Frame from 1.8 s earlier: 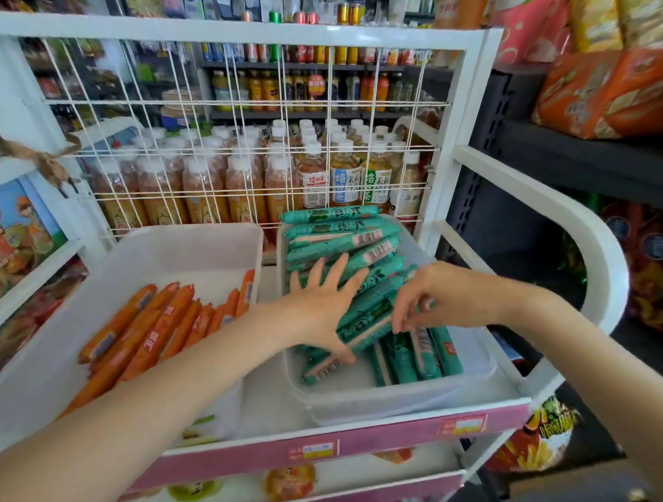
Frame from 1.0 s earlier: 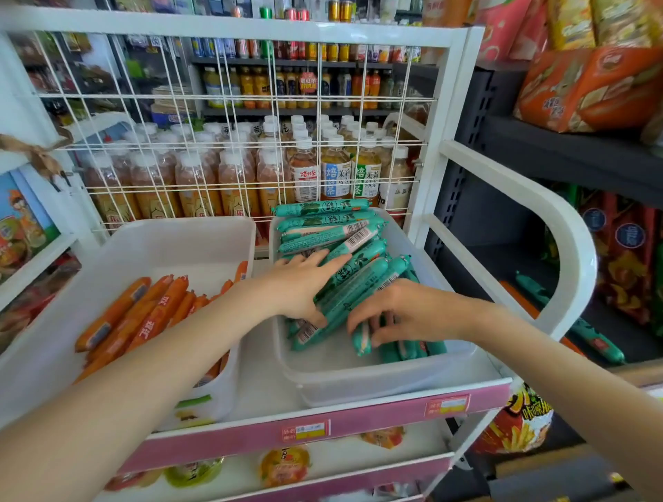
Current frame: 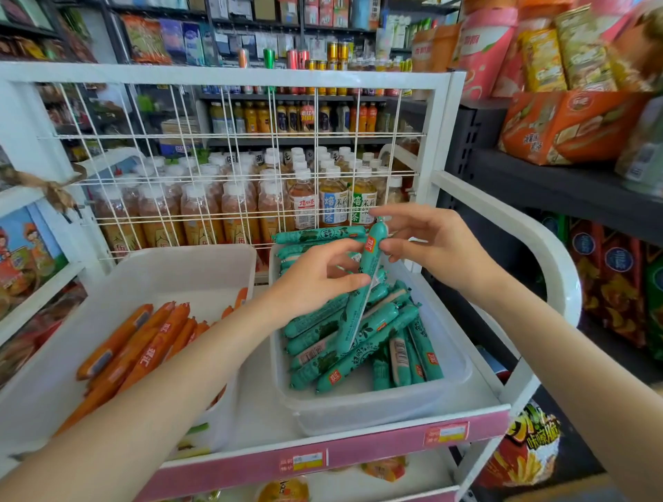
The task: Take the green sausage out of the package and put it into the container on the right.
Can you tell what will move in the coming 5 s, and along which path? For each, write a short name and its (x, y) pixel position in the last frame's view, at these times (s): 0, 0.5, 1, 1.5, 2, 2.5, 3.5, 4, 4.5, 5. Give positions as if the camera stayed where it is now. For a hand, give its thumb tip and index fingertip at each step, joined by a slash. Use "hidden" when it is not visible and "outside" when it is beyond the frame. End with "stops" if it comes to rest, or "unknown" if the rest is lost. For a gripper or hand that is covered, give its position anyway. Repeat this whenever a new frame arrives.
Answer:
green sausage: (360, 288) (345, 264) (322, 236) (358, 218) (332, 269) (332, 269) (332, 269) hidden hidden hidden
pair of green sausages: (392, 362) (392, 362) (392, 362) (392, 362) (392, 362) (392, 362) (390, 349) (408, 279) (410, 258) (361, 265)
left hand: (373, 279)/(377, 246) (359, 248)/(361, 226) (316, 212)/(318, 212) (305, 238)/(305, 231) (364, 352)/(374, 289) (349, 361)/(374, 284) (345, 346)/(357, 267) (355, 348)/(367, 275) (362, 311)/(376, 269) (374, 277)/(376, 262)
right hand: (378, 245)/(368, 210) (372, 229)/(372, 195) (345, 298)/(337, 258) (419, 208)/(398, 201) (387, 289)/(377, 293) (403, 355)/(359, 360) (397, 364)/(362, 353) (395, 245)/(398, 237) (398, 213)/(404, 219) (362, 228)/(366, 223)

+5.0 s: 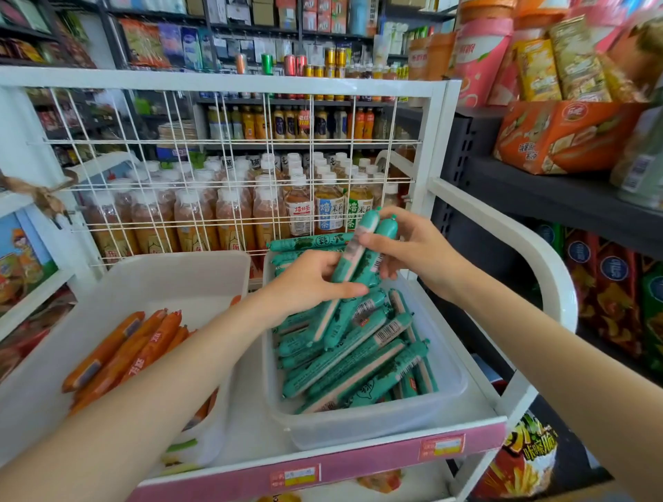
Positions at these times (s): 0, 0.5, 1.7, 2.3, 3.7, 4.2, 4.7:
pair of green sausages: (354, 277) (346, 275) (303, 231) (303, 229) (325, 287) stops
green sausage: hidden hidden hidden hidden hidden (386, 389) (399, 385)
left hand: (368, 287)/(371, 271) (357, 287)/(364, 266) (316, 222)/(314, 217) (314, 211)/(313, 212) (397, 398)/(408, 314) (365, 352)/(384, 286) (358, 366)/(378, 289)
right hand: (357, 238)/(361, 232) (382, 207)/(370, 216) (351, 269)/(343, 249) (346, 266)/(341, 247) (406, 296)/(399, 303) (399, 373)/(366, 391) (406, 377)/(382, 391)

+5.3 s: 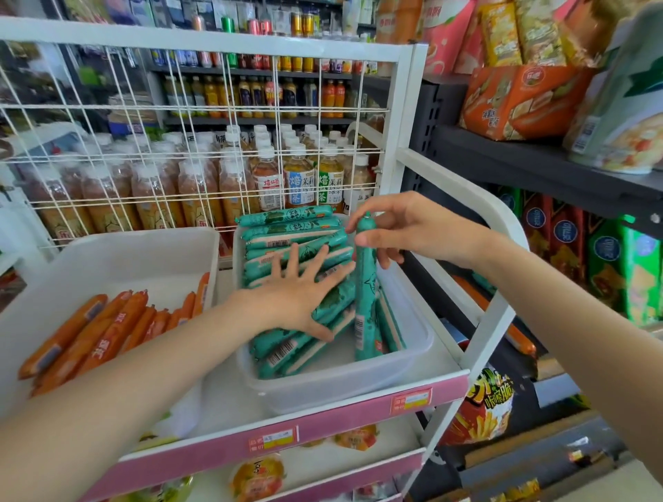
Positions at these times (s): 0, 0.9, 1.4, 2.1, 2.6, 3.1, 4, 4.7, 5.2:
green sausage: (365, 288) (329, 275) (327, 257) (281, 191) (280, 188) (296, 242) (297, 255) hidden hidden
green sausage: (390, 323) (390, 323) (390, 323) (390, 323) (390, 323) (390, 323) (384, 301) (309, 241) (309, 208)
left hand: (339, 335)/(349, 258) (336, 258)/(349, 235) (333, 247)/(349, 220) (268, 167)/(272, 168) (264, 168)/(267, 168) (289, 215)/(291, 207) (342, 333)/(360, 273) (332, 231)/(343, 209) (321, 223)/(327, 187)
right hand: (354, 237)/(348, 231) (351, 198)/(342, 207) (346, 191)/(337, 195) (311, 243)/(308, 210) (322, 230)/(313, 205) (340, 220)/(333, 211) (373, 250)/(357, 258) (336, 188)/(330, 189) (343, 175)/(325, 183)

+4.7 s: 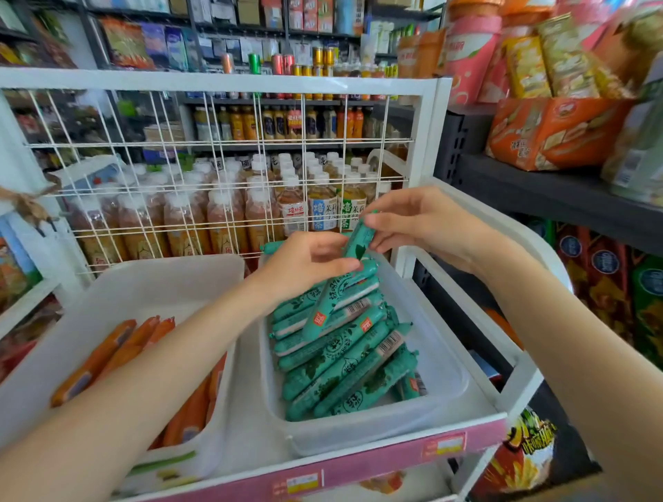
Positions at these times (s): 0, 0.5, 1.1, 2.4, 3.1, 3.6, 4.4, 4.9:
green sausage: (340, 277) (340, 245) (340, 247) (316, 204) (316, 205) (329, 259) (320, 281) hidden
green sausage: hidden hidden hidden hidden hidden (402, 389) (402, 382) (409, 286)
left hand: (360, 264)/(371, 242) (349, 256)/(355, 220) (350, 240)/(357, 217) (335, 206)/(312, 185) (335, 208)/(302, 184) (319, 264)/(329, 250) (364, 363)/(383, 290) (371, 383)/(386, 296)
right hand: (366, 223)/(359, 222) (375, 212)/(355, 219) (376, 208)/(363, 198) (343, 252)/(341, 216) (347, 245)/(344, 223) (368, 244)/(364, 235) (393, 384)/(401, 359) (416, 252)/(417, 242)

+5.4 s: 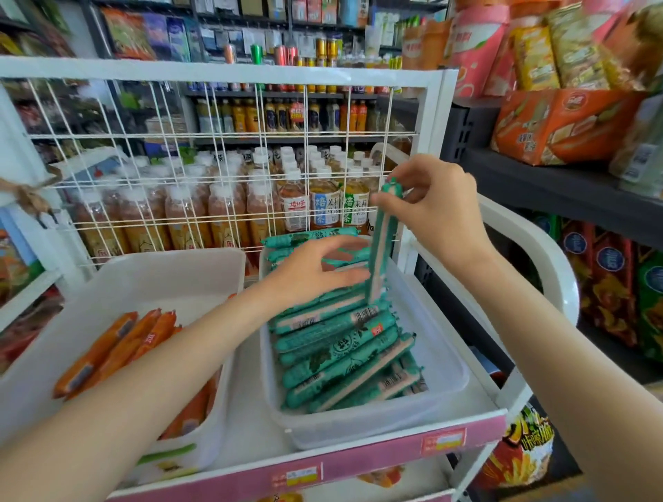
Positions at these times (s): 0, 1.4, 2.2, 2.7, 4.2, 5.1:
green sausage: (382, 243) (311, 215) (314, 205) (344, 263) (322, 278) hidden
left hand: (370, 270)/(376, 243) (308, 195)/(313, 198) (311, 186)/(317, 188) (297, 234)/(308, 244) (356, 375)/(391, 295) (351, 357)/(378, 278)
right hand: (368, 192)/(387, 181) (333, 284)/(325, 221) (338, 260)/(326, 219) (402, 247)/(377, 242) (405, 360)/(397, 356) (412, 344)/(386, 314)

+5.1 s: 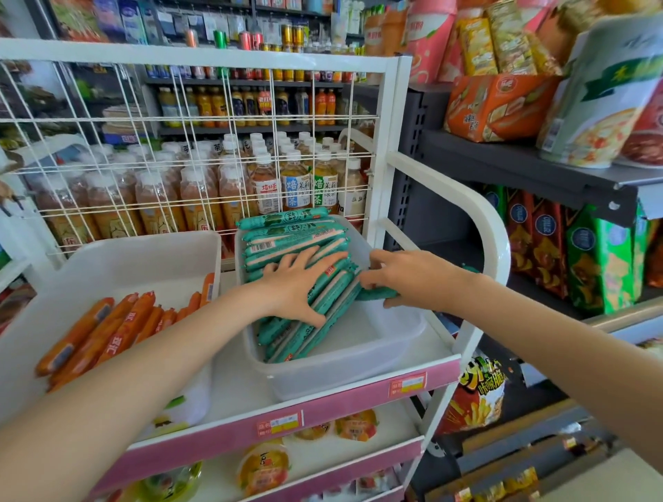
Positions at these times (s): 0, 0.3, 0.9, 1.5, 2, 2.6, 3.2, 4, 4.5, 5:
green sausage: (375, 294) (373, 256) (288, 229) (280, 227) (285, 236) (258, 209) (278, 213) (440, 243) (624, 289) (530, 282)
green sausage: hidden (390, 255) (303, 245) (297, 242) (299, 249) (277, 203) (299, 211) hidden hidden hidden
left hand: (325, 320)/(346, 248) (334, 331)/(348, 260) (313, 232)/(319, 222) (303, 233)/(311, 219) (314, 238)/(323, 229) (270, 181)/(277, 190) (289, 190)/(292, 197) (411, 284)/(409, 263) (537, 324)/(529, 318) (521, 337)/(511, 332)
right hand: (378, 304)/(355, 280) (367, 238)/(374, 228) (312, 188)/(307, 186) (313, 175)/(299, 184) (313, 173)/(302, 172) (293, 252)/(287, 230) (317, 254)/(312, 233) (468, 190)/(469, 215) (644, 260)/(662, 267) (553, 295)/(555, 288)

